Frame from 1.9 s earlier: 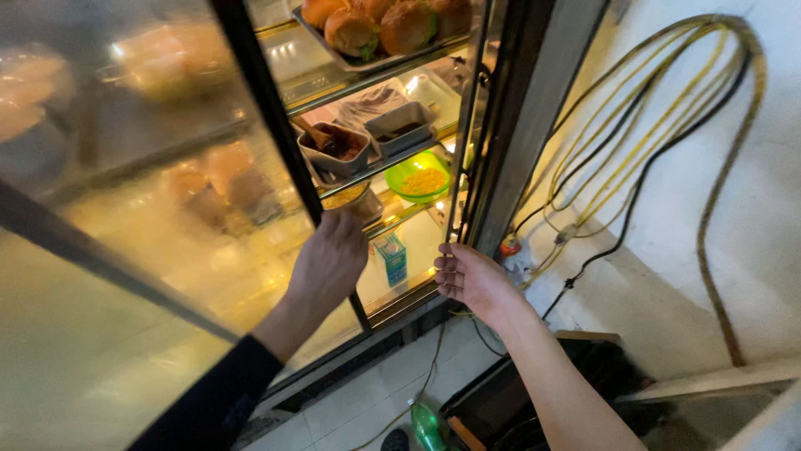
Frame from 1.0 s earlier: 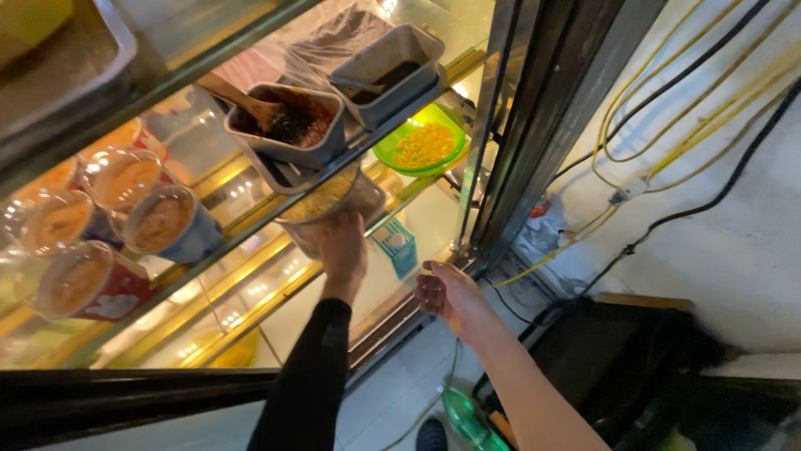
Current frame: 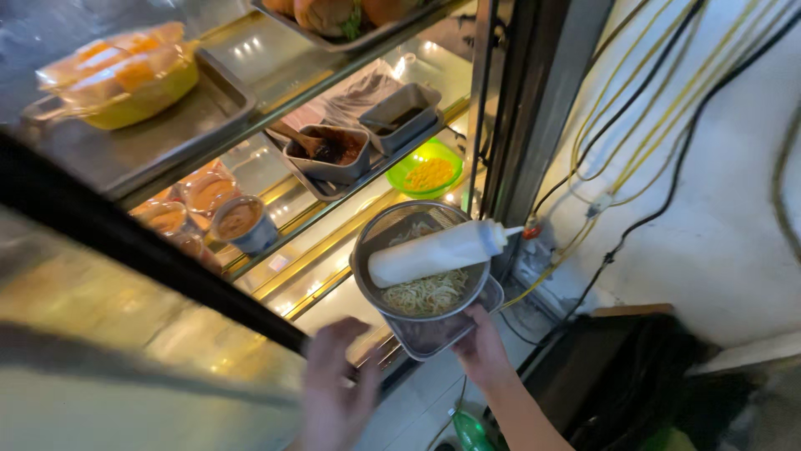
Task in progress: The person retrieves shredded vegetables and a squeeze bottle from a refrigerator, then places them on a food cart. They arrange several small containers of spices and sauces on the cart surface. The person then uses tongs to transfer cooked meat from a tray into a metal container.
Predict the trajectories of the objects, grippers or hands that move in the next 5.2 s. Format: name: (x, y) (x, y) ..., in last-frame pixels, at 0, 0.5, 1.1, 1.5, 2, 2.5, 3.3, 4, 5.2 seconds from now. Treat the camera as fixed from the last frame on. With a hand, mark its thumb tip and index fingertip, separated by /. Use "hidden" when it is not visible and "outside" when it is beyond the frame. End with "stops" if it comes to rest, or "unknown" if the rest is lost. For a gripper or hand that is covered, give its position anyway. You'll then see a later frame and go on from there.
fogged glass sliding door: (125, 326) (168, 178) (271, 105) (306, 79) (329, 82) (298, 102) (298, 102) hidden hidden
metal bowl of shredded vegetables: (422, 269) (493, 223) (560, 182) (562, 163) (558, 171) (538, 182) (308, 324) outside outside
white squeeze bottle: (438, 252) (516, 211) (582, 187) (581, 174) (575, 182) (550, 185) (328, 283) outside outside
clear lidded plastic box of meat: (441, 319) (486, 279) (546, 213) (548, 180) (554, 182) (539, 200) (327, 396) outside outside
left hand: (377, 347)/(365, 326) (266, 189)/(258, 159) (388, 118)/(386, 69) (435, 88)/(429, 26) (451, 83)/(445, 27) (465, 125)/(459, 136) (256, 360)/(264, 343) outside outside
right hand: (468, 306)/(457, 297) (529, 285)/(515, 274) (591, 251)/(576, 250) (584, 235)/(572, 225) (585, 241)/(572, 232) (574, 243)/(560, 233) (388, 304)/(377, 300) (144, 444)/(149, 438) (90, 197)/(102, 203)

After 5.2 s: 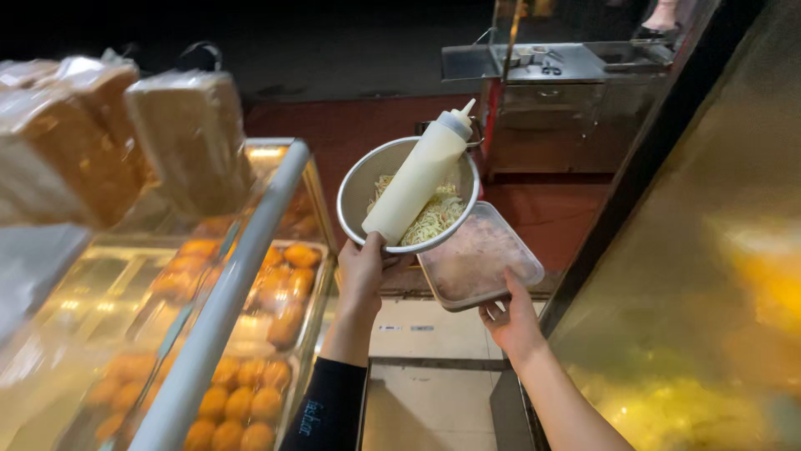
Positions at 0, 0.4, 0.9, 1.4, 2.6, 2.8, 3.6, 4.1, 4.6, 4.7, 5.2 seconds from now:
metal bowl of shredded vegetables: (411, 200) (441, 116) (441, 78) (498, 57) (554, 42) (546, 49) (541, 46) stops
white squeeze bottle: (417, 179) (447, 103) (448, 75) (504, 60) (552, 47) (544, 53) stops
clear lidded plastic box of meat: (479, 257) (502, 191) (546, 108) (615, 84) (633, 36) (627, 32) (567, 42) (496, 64) (458, 74) stops
left hand: (380, 233)/(384, 224) (419, 137)/(423, 137) (420, 86)/(423, 89) (478, 58)/(482, 63) (548, 48)/(543, 50) (541, 56)/(536, 59) (552, 15)/(549, 26) (503, 42)/(501, 48) (471, 60)/(463, 66) (472, 62)/(464, 67) (518, 63)/(514, 67)
right hand: (508, 269)/(502, 274) (533, 192)/(517, 203) (561, 103)/(552, 118) (633, 72)/(625, 88) (659, 13)/(653, 24) (653, 6)/(646, 16) outside/(587, 10) (539, 11)/(531, 20) (540, 21)/(533, 31) (543, 21)/(536, 31) (579, 15)/(572, 23)

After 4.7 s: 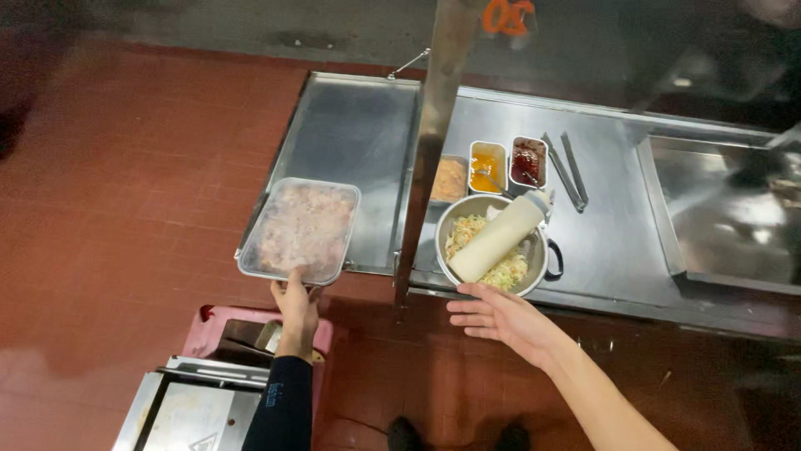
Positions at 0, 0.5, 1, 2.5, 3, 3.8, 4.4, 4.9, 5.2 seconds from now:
stainless steel drawer: (509, 311) (509, 311) (509, 309) (540, 351) stops
white oval tub of red flakes: hidden hidden hidden (485, 316) (507, 362) (696, 167) (644, 129) (653, 129) (653, 129)
left hand: (302, 268)/(287, 266) (404, 332)/(399, 322) (537, 350)/(533, 331) (488, 338)/(472, 331) (488, 380)/(469, 385) (687, 196)/(679, 200) (638, 152)/(625, 153) (728, 175)/(718, 169) (651, 288)/(635, 281)
right hand: (484, 287)/(461, 290) (606, 284)/(576, 288) (776, 384)/(736, 378) (674, 350)/(645, 349) (670, 351)/(643, 354) outside outside outside/(792, 217) (749, 251)/(721, 260)

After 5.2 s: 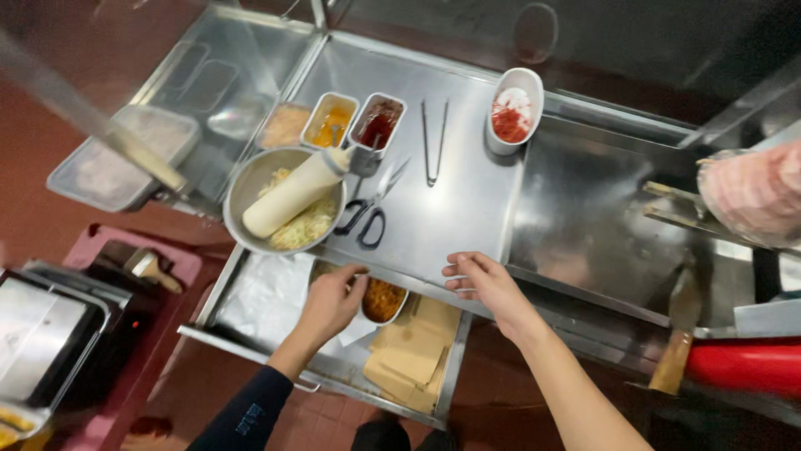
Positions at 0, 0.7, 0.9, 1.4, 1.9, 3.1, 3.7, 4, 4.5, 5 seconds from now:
white oval tub of pale yellow shreds: (323, 273) (326, 306) (321, 341) (442, 139) (470, 116) (475, 103) stops
white oval tub of orange shreds: (383, 301) (383, 301) (383, 301) (383, 301) (383, 301) (383, 301) (388, 320) (366, 373) (466, 250) (579, 246)
left hand: (365, 279)/(365, 270) (294, 329)/(289, 333) (281, 356)/(271, 360) (416, 165)/(408, 169) (459, 135)/(458, 146) (394, 299)/(390, 294) (368, 337)/(356, 341) (327, 394)/(319, 404) (425, 290)/(414, 290) (457, 190)/(454, 180)
right hand: (465, 257)/(450, 263) (429, 291)/(415, 296) (431, 282)/(415, 288) (553, 224)/(529, 225) (591, 204)/(566, 207) (517, 242)/(495, 246) (521, 330)/(498, 332) (486, 321)/(465, 327) (503, 263)/(483, 255) (617, 264)/(589, 258)

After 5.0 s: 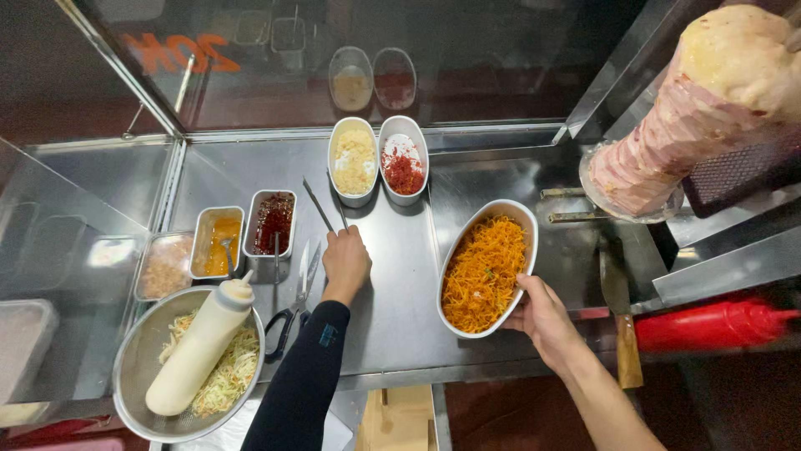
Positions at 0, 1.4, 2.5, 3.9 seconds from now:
white oval tub of orange shreds: (487, 268) (295, 128) (261, 132) (295, 147)
metal tongs: (327, 213) (371, 286) (371, 286) (363, 278)
rectangular tub of dark red chili sauce: (272, 224) (272, 224) (284, 210) (422, 221)
left hand: (362, 249)/(355, 240) (270, 145)/(266, 144) (239, 147)/(236, 152) (381, 292)/(354, 247)
right hand: (523, 275)/(500, 276) (372, 190)/(371, 191) (303, 215)/(312, 218) (442, 232)/(446, 237)

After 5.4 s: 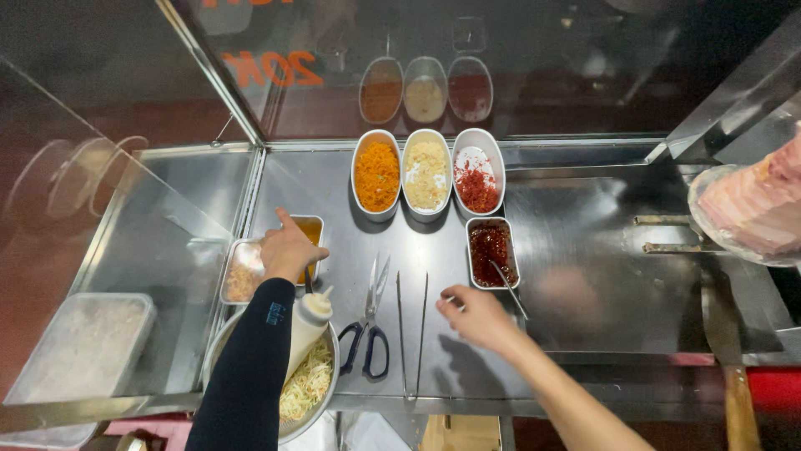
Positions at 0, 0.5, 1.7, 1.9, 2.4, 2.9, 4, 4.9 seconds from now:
white squeeze bottle: (307, 328) (307, 328) (307, 328) (285, 332) (202, 348) (156, 398) (175, 418) outside
metal tongs: (412, 335) (394, 326) (391, 317) stops
rectangular tub of yellow sauce: (302, 244) (381, 218) (439, 250) stops
black-handled scissors: (369, 326) (369, 326) (369, 326) (369, 326) (358, 312) stops
left hand: (325, 256)/(273, 207) (400, 232)/(348, 174) (386, 274)/(354, 238) (318, 344)/(273, 292) (247, 357)/(198, 321) (184, 385)/(144, 380) (185, 410)/(154, 394) outside
right hand: (440, 307)/(445, 300) (403, 324)/(416, 306) (496, 301)/(483, 300) (420, 330)/(410, 325) (332, 367)/(344, 337) (273, 391)/(229, 342) (319, 387)/(312, 320) outside

